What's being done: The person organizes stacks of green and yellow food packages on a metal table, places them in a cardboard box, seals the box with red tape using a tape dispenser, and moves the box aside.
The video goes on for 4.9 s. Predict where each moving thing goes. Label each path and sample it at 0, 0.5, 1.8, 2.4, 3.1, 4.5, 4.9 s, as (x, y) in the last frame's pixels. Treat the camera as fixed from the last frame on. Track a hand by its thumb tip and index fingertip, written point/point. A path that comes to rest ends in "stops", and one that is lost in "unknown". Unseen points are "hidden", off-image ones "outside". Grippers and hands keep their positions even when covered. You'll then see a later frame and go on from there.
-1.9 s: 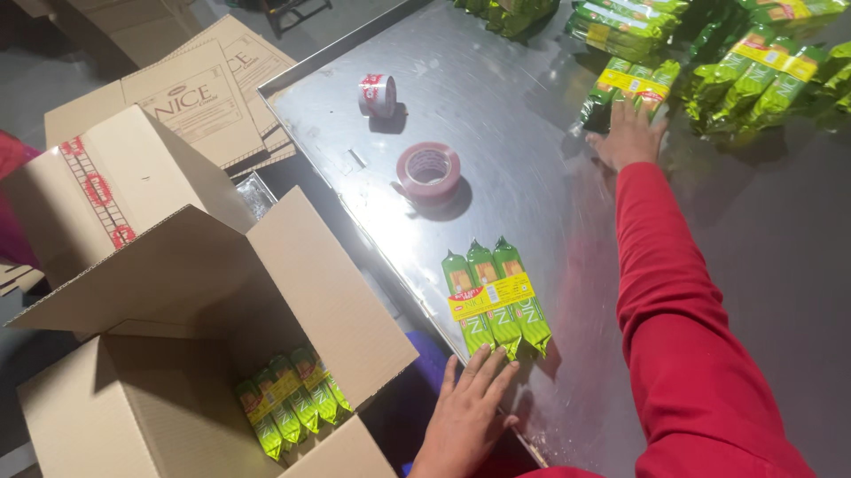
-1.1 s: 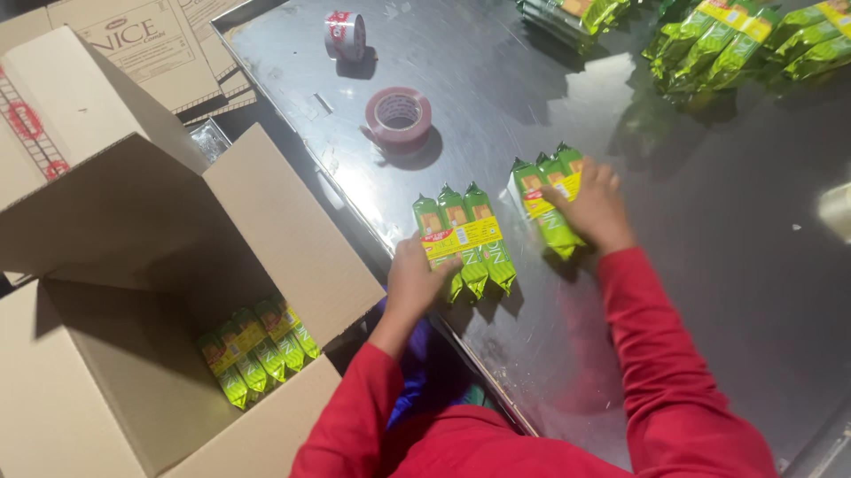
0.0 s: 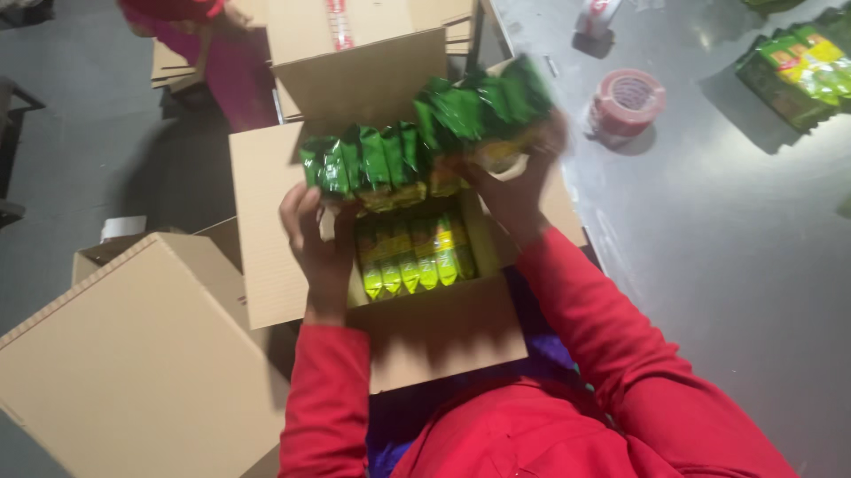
green and yellow biscuit bundle: (366, 166) (391, 250) (391, 250) (367, 184) (386, 192) stops
green and yellow biscuit bundle: (485, 117) hidden (422, 172) (433, 172) (431, 191) (433, 173) (427, 174)
left hand: (357, 202)/(319, 179) (438, 290)/(421, 284) (438, 273)/(416, 281) (439, 280)/(416, 284) (441, 277)/(417, 286) (444, 265)/(422, 274) (446, 269)/(423, 280)
right hand: (459, 168)/(535, 112) (391, 229)/(406, 204) (398, 196)/(391, 164) (381, 213)/(378, 184) (410, 187)/(411, 161) (411, 153)/(405, 137) (398, 184)/(389, 163)

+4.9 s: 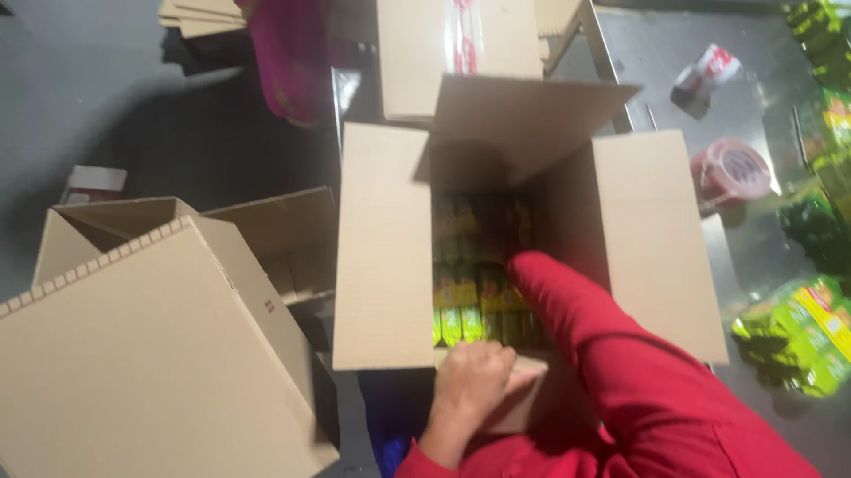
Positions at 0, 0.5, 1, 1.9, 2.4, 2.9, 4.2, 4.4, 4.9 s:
green and yellow biscuit bundle: (505, 226) (520, 245) stops
green and yellow biscuit bundle: (804, 332) (804, 332) (804, 332) (804, 332) (804, 332) (767, 431) (642, 340) (443, 286) (471, 335)
green and yellow biscuit bundle: hidden hidden hidden (782, 400) (788, 409) (787, 475) (822, 409) (621, 295) (500, 316)
left hand: (538, 373)/(500, 371) (536, 382)/(499, 376) (522, 366)/(490, 364) (574, 471)/(610, 400) (588, 452)/(618, 435) (764, 441)/(763, 412) (691, 423)/(713, 389) (543, 404)/(511, 377) (613, 387)/(630, 326)
right hand: (465, 222)/(462, 196) (443, 246)/(445, 219) (719, 361)/(756, 332) (763, 432)/(807, 410) (779, 440)/(803, 418) outside outside (703, 421)/(840, 409) (819, 397)/outside

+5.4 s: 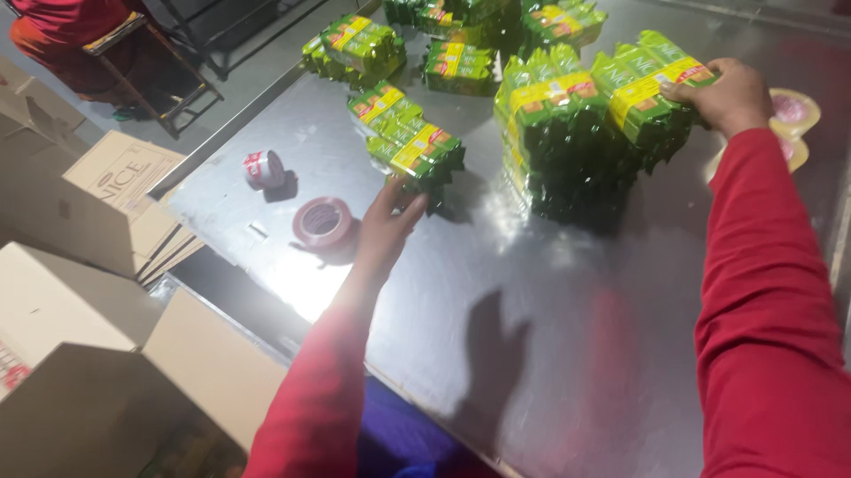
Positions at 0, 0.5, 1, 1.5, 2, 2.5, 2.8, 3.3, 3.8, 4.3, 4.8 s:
green and yellow biscuit bundle: (552, 93) (546, 86) (454, 301) (456, 306) (540, 392) (488, 347) (494, 340) outside outside (178, 477) (178, 477)
green and yellow biscuit bundle: (648, 90) (631, 57) (534, 275) (515, 341) (478, 326) (508, 291) (556, 285) outside (177, 460) (185, 435) (201, 446)
left hand: (426, 201)/(407, 178) (523, 120)/(518, 119) (432, 348)/(418, 321) (438, 337)/(419, 304) (504, 389)/(497, 384) (491, 383)/(464, 360) (471, 394)/(426, 348) outside outside outside outside
right hand: (669, 93)/(705, 82) (641, 82)/(668, 64) (563, 294)/(586, 268) (525, 353)/(536, 323) (495, 322)/(489, 282) (501, 280)/(523, 256) (538, 294)/(572, 255) outside/(173, 421) outside/(182, 456) (163, 459)/(151, 443) (188, 429)/(183, 420)

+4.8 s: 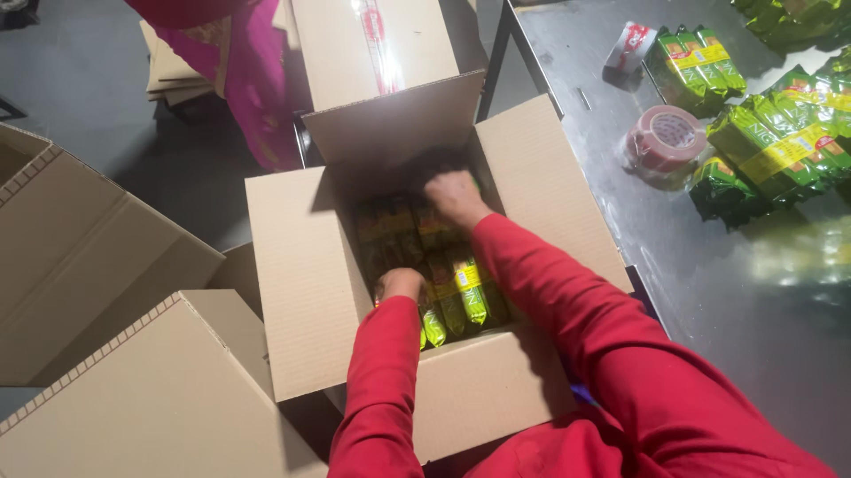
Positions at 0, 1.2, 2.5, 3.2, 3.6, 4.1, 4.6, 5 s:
green and yellow biscuit bundle: hidden hidden (693, 346) (689, 302) (678, 246) (408, 306) stops
green and yellow biscuit bundle: hidden hidden (766, 279) (784, 334) outside (460, 291) stops
left hand: (427, 293)/(408, 281) (434, 287)/(411, 280) (795, 327)/(840, 305) (730, 331)/(709, 269) (681, 321)/(683, 241) (385, 355)/(361, 303) (457, 277)/(446, 240) (560, 237)/(560, 194)
right hand: (434, 199)/(433, 189) (500, 154)/(508, 108) (823, 361)/(835, 327) (818, 384)/outside (814, 359)/outside (515, 341)/(525, 324) (721, 328)/(738, 299) outside

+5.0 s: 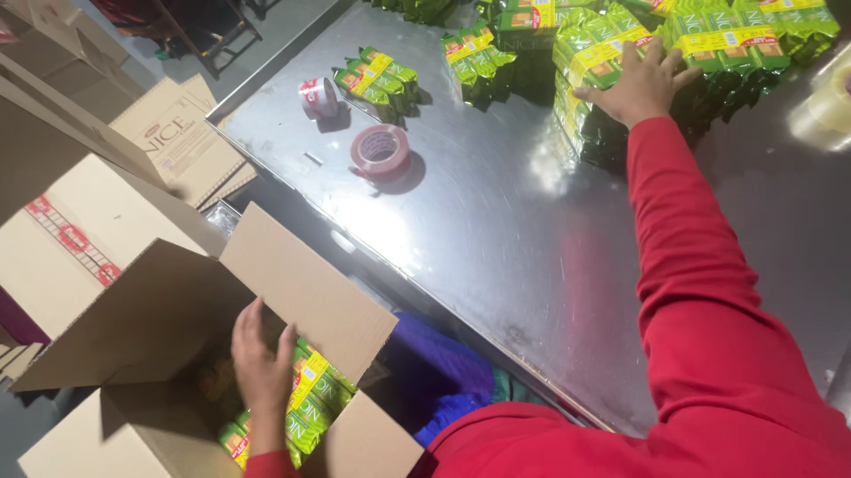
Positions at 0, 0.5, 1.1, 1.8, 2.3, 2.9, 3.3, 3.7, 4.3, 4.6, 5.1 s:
green and yellow biscuit bundle: hidden (533, 234) (541, 221) (412, 280) (148, 429) (225, 369) (206, 380) stops
green and yellow biscuit bundle: (605, 50) (568, 181) (626, 200) (513, 261) (174, 378) (242, 330) (242, 327) (249, 335) stops
green and yellow biscuit bundle: hidden hidden (540, 271) (540, 271) (540, 271) (540, 271) (540, 271) (540, 271) (540, 271) (510, 231) (561, 273)
green and yellow biscuit bundle: hidden hidden hidden hidden hidden hidden hidden hidden (659, 58) (590, 106) (522, 190)
left hand: (295, 328)/(264, 300) (511, 235)/(473, 208) (534, 250)/(488, 214) (394, 356)/(318, 287) (133, 476)/(38, 473) (240, 392)/(237, 387) (252, 377)/(217, 365) (262, 372)/(249, 388) (515, 314)/(520, 272) (511, 301)/(536, 270) (531, 218)/(528, 185)
right hand: (578, 96)/(629, 43) (575, 242)/(593, 187) (644, 222)/(677, 205) (558, 291)/(599, 224) (213, 368)/(201, 336) (254, 351)/(264, 344) (251, 349)/(251, 309) (294, 333)/(275, 300) (595, 99)/(649, 53) (586, 153)/(605, 112) (607, 233)/(627, 235)

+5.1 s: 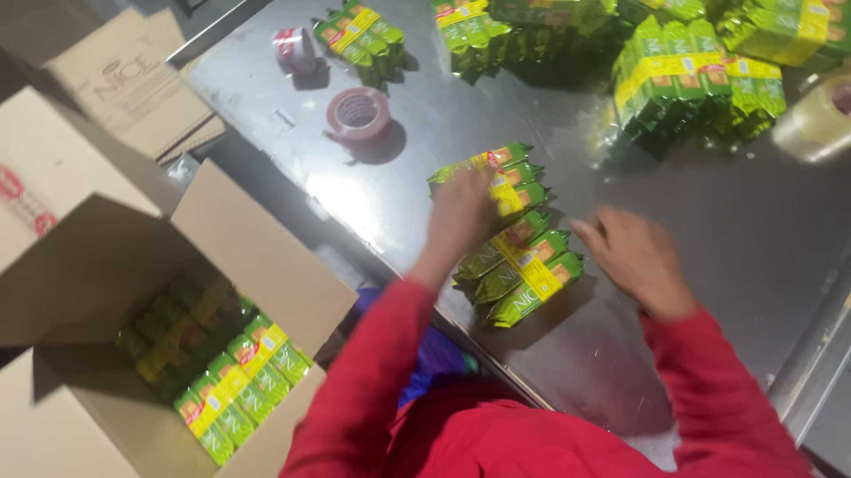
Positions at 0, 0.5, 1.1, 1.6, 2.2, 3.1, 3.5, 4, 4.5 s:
green and yellow biscuit bundle: (521, 272) (551, 257) (212, 339) (249, 379) stops
green and yellow biscuit bundle: (489, 183) (474, 242) (65, 465) (142, 470) (194, 437) stops
green and yellow biscuit bundle: (672, 69) (672, 69) hidden hidden (601, 95) (465, 251) (461, 276) outside (72, 437)
green and yellow biscuit bundle: hidden hidden hidden hidden (576, 154) (565, 238) (553, 254) (214, 259) (161, 318)
left hand: (495, 215)/(494, 181) (468, 285)/(431, 243) outside outside (398, 363)/(387, 321) (455, 279)/(425, 244) (460, 300)/(427, 247) (140, 404)/(19, 426) (140, 376)/(102, 365)
right hand: (570, 235)/(589, 238) (557, 276)/(578, 242) (239, 401)/(231, 334) (328, 317)/(316, 285) (581, 159)/(605, 115) (568, 275)/(575, 247) (556, 299)/(589, 225) (249, 318)/(248, 256) (168, 361)/(156, 337)

